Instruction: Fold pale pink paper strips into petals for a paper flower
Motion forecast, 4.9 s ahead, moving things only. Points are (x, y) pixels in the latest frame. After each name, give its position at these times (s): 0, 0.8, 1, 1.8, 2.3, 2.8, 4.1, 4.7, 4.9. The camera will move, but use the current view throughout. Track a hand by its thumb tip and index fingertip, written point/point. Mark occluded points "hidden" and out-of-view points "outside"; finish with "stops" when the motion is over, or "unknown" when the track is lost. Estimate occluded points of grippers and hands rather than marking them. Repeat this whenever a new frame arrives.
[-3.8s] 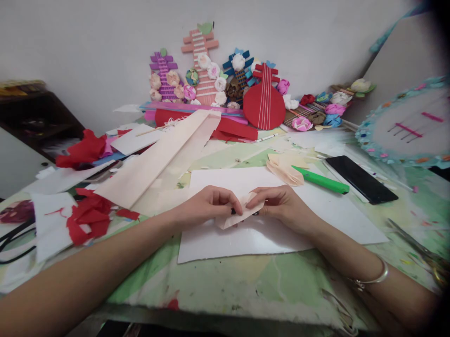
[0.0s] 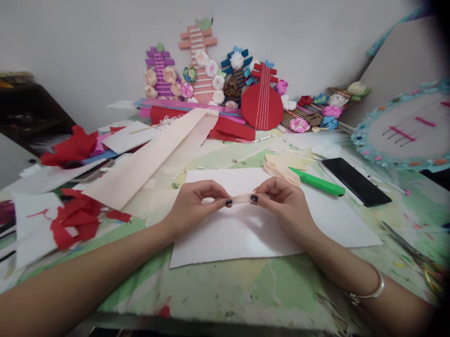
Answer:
folded pale pink paper strip: (240, 199) (239, 199) (239, 200) (238, 201) (239, 202) (239, 208) (239, 207) (240, 211) (240, 213)
left hand: (231, 202)/(229, 201) (228, 197)/(228, 195) (229, 197)/(228, 196) (227, 198)/(230, 198) (230, 198)/(227, 201) (236, 208)/(231, 209) (236, 203)/(234, 204) (240, 217)/(239, 210) (238, 218)/(241, 216)
right hand: (252, 196)/(258, 196) (251, 197)/(252, 197) (252, 198)/(253, 199) (254, 201)/(254, 202) (255, 204)/(249, 202) (244, 210)/(248, 211) (248, 207)/(251, 207) (246, 214)/(245, 205) (243, 216)/(242, 208)

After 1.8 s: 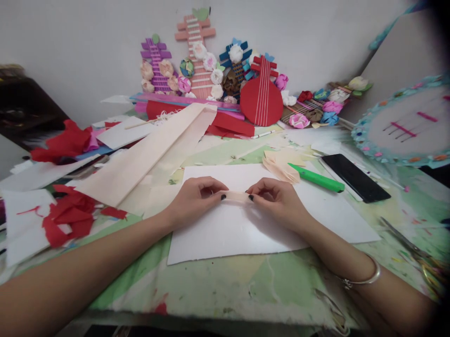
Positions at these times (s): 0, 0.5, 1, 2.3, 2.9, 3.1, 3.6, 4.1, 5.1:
folded pale pink paper strip: (237, 198) (238, 198) (238, 204) (238, 203) (239, 207) (239, 209) (240, 205) (242, 196) (239, 204)
left hand: (226, 194)/(228, 194) (228, 194)/(226, 197) (234, 204)/(229, 206) (234, 199)/(232, 200) (238, 213)/(238, 207) (237, 214)/(240, 213) (233, 209)/(236, 208) (231, 203)/(231, 205) (236, 209)/(239, 207)
right hand: (253, 197)/(253, 198) (253, 200)/(247, 198) (243, 206)/(246, 207) (246, 204)/(250, 203) (245, 210)/(244, 201) (242, 212)/(241, 204) (247, 204)/(252, 195) (260, 190)/(265, 184) (246, 204)/(241, 204)

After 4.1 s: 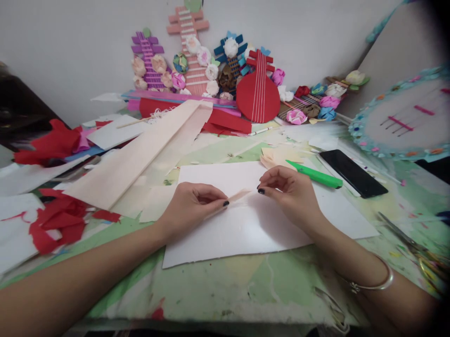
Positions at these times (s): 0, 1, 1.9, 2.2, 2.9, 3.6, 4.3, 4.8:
folded pale pink paper strip: (239, 196) (236, 204) (235, 194) (244, 186) (236, 194) (247, 175) stops
pale pink paper square: (155, 201) (155, 201) (155, 201) (155, 201) (155, 201) (177, 209) (216, 201) (230, 190)
left hand: (228, 203)/(228, 205) (233, 209)/(236, 207) (220, 192)/(219, 189) (212, 185)/(211, 182) (222, 196)/(222, 193) (195, 196)/(191, 194) (214, 186)/(217, 180) (223, 200)/(234, 177)
right hand: (258, 188)/(263, 183) (244, 204)/(239, 204) (253, 193)/(251, 193) (257, 188)/(258, 188) (255, 191)/(252, 193) (265, 178)/(266, 169) (242, 220)/(220, 205) (250, 197)/(246, 190)

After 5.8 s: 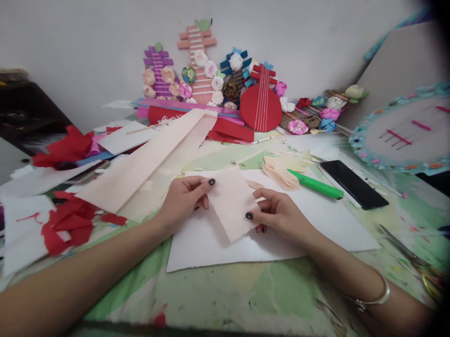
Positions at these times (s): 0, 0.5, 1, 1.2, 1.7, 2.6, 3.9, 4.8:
pale pink paper square: (232, 203) (243, 200) (238, 200) (239, 202) (241, 209) (236, 221) (234, 217) (237, 215)
left hand: (216, 182)/(214, 192) (228, 216)/(240, 191) (227, 211)/(230, 216) (223, 215)/(231, 221) (225, 218)/(232, 221) (227, 229)/(231, 225) (228, 223)/(232, 224) (235, 248)/(232, 235)
right hand: (246, 215)/(249, 206) (256, 202)/(253, 198) (248, 216)/(245, 216) (249, 217)/(247, 217) (256, 219)/(247, 225) (249, 228)/(237, 228) (243, 229)/(234, 232) (245, 228)/(233, 232)

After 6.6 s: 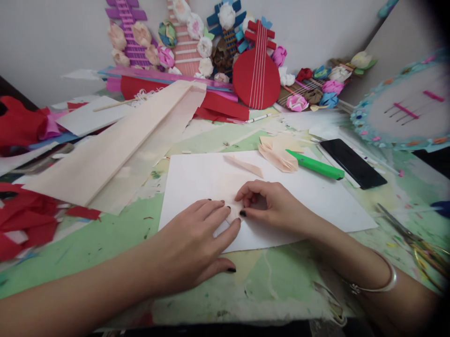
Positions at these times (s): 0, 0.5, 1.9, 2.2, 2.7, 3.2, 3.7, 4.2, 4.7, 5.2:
left hand: (235, 263)/(239, 223) (232, 275)/(239, 230) (225, 211)/(227, 209) (226, 209)/(224, 215) (222, 209)/(224, 214) (220, 209)/(224, 215) (220, 210)/(222, 214) (219, 210)/(221, 208) (227, 222)/(224, 214) (215, 215)/(223, 217)
right hand: (246, 210)/(236, 205) (258, 206)/(249, 200) (245, 207)/(240, 208) (243, 212)/(237, 211) (245, 210)/(238, 214) (242, 210)/(234, 215) (241, 210)/(234, 213) (239, 211)/(227, 217) stops

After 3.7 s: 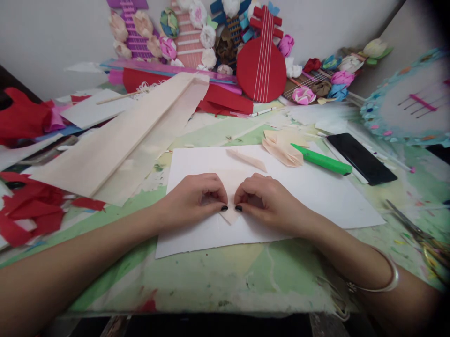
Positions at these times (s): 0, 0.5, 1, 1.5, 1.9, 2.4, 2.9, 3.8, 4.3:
left hand: (222, 203)/(225, 207) (222, 203)/(223, 201) (229, 216)/(226, 208) (218, 208)/(226, 210) (215, 238)/(233, 225) (212, 240)/(234, 227) (206, 238)/(230, 234) (208, 244)/(228, 221) (207, 245)/(229, 223)
right hand: (244, 204)/(236, 207) (242, 204)/(229, 211) (241, 205)/(229, 211) (243, 205)/(229, 210) (243, 204)/(229, 209) (241, 205)/(230, 210) (242, 204)/(231, 209) (242, 205)/(231, 210) (248, 205)/(243, 198)

